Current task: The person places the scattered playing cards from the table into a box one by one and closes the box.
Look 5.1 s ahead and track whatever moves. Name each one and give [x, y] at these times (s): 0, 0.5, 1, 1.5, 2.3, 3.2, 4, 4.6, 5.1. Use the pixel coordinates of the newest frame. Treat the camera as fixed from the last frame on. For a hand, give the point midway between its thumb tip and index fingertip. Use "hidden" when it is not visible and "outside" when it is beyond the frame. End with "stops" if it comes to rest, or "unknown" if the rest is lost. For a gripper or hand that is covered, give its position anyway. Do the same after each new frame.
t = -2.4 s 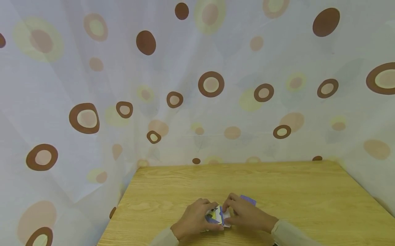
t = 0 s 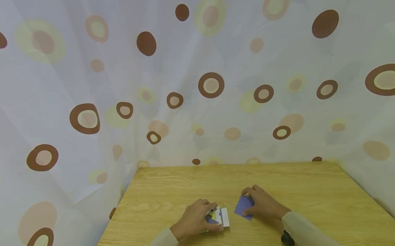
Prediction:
right hand: [244, 201] [249, 199] [254, 208] [255, 208] [257, 207] [252, 208] [251, 205] [250, 203] [248, 202]

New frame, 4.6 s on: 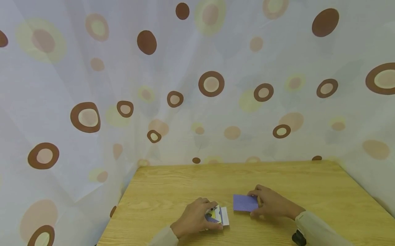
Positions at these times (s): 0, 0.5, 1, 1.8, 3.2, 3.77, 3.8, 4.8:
blue-backed playing card: [246, 204] [244, 202] [241, 202] [237, 206] [232, 214] [225, 215] stops
right hand: [250, 202] [247, 201] [246, 200] [242, 204] [235, 211] [228, 211] stops

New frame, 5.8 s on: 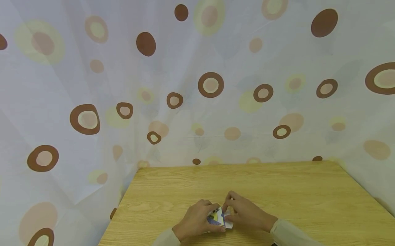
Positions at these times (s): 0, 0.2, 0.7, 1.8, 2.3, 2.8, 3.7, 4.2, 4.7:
playing card box: [214, 218] [214, 219] [212, 210] [215, 212] [217, 212] stops
left hand: [226, 215] [226, 215] [221, 201] [221, 200] [219, 200] [218, 197] [216, 193] [217, 196] [216, 197]
right hand: [227, 212] [227, 211] [229, 207] [227, 199] [230, 193] [230, 193] [229, 186] [228, 190] [228, 190]

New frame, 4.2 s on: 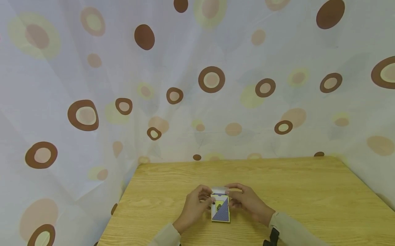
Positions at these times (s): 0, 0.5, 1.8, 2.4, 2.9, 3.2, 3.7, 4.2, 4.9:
right hand: [229, 186] [229, 187] [228, 190] [228, 192] [227, 192] [226, 192] [228, 190] [228, 190] [228, 196]

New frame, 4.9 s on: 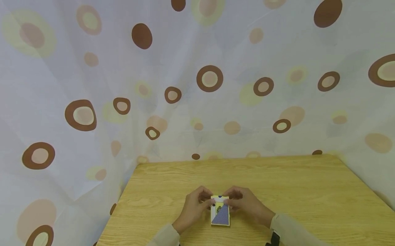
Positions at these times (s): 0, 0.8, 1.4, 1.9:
left hand: [218, 194] [219, 203] [222, 205] [223, 204]
right hand: [227, 195] [228, 198] [230, 204] [232, 203]

